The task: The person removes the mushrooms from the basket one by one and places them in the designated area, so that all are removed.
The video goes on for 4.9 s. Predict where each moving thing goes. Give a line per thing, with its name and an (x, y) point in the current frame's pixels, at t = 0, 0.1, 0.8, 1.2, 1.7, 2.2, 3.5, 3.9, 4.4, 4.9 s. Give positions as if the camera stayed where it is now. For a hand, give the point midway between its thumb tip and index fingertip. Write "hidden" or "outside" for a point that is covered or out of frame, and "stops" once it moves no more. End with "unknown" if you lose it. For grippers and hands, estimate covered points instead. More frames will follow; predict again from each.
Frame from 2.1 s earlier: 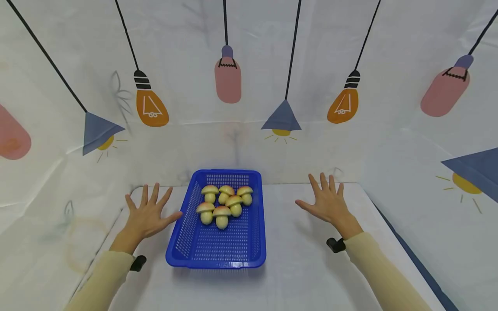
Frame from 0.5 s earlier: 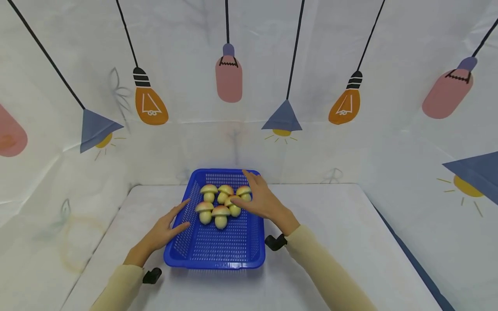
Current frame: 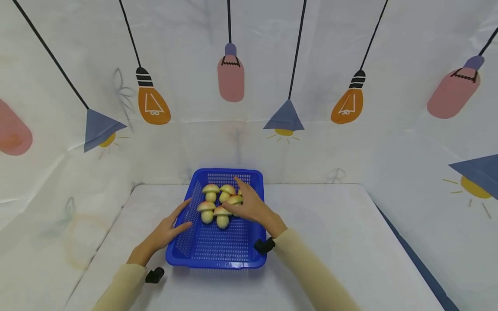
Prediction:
toy mushroom: (223, 216) (223, 216) (223, 216) (224, 217) (222, 223) (222, 223) (224, 217) (226, 210) (239, 205) (253, 204)
right hand: (229, 192) (228, 193) (221, 203) (221, 214) (221, 222) (221, 222) (223, 214) (226, 207) (239, 201) (255, 201)

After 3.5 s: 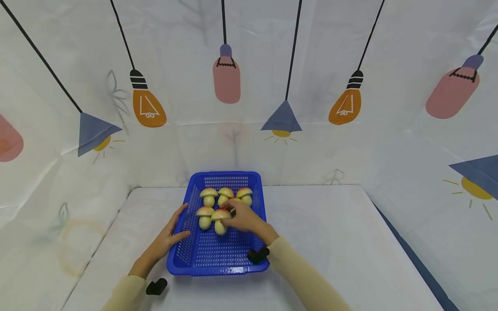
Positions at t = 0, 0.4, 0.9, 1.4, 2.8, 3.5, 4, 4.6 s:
toy mushroom: (221, 220) (223, 214) (236, 208) (250, 207) (279, 218) (278, 222) (276, 224) (281, 226)
right hand: (220, 217) (223, 210) (236, 205) (253, 204) (283, 215) (281, 219) (279, 221) (283, 223)

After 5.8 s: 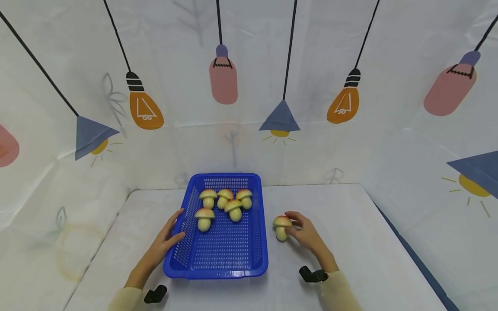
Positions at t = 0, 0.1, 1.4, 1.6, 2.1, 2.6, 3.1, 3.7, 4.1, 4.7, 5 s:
toy mushroom: (234, 210) (234, 210) (234, 210) (234, 210) (234, 210) (234, 210) (234, 210) (232, 209) (228, 217) stops
right hand: (287, 223) (287, 223) (269, 198) (261, 195) (245, 193) (235, 193) (226, 199) (224, 203) (221, 213) (223, 219) (224, 219)

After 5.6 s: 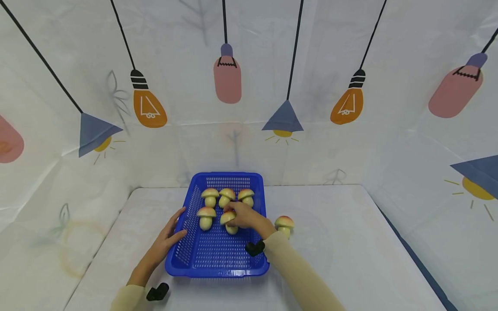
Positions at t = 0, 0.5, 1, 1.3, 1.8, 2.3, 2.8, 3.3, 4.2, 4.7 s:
toy mushroom: (230, 222) (228, 220) (228, 218) (233, 214) (240, 210) (248, 210) (262, 211) (276, 213) (299, 221) (303, 222)
right hand: (225, 222) (223, 220) (224, 216) (229, 212) (236, 208) (246, 207) (262, 208) (277, 211) (301, 219) (305, 221)

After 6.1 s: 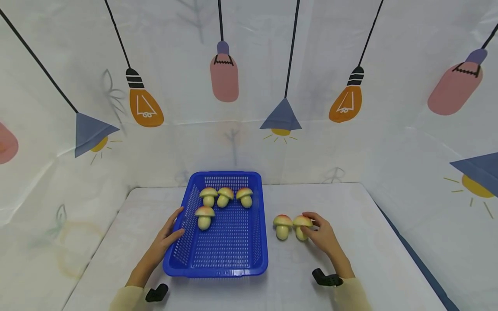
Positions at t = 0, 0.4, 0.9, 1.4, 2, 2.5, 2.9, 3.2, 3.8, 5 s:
right hand: (304, 223) (305, 223) (305, 222) (306, 216) (291, 206) (271, 199) (257, 199) (245, 198) (224, 200) (204, 202)

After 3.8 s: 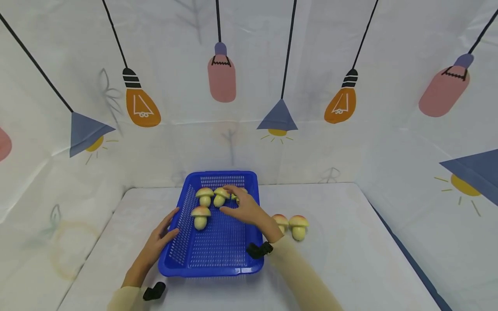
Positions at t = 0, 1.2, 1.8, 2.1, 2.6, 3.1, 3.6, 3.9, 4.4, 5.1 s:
toy mushroom: (200, 217) (200, 217) (200, 217) (200, 217) (200, 216) (201, 216) (201, 218) (201, 219) (202, 213) (209, 205)
right hand: (221, 200) (201, 202) (201, 207) (201, 211) (201, 214) (201, 215) (200, 215) (199, 215) (200, 210) (208, 202)

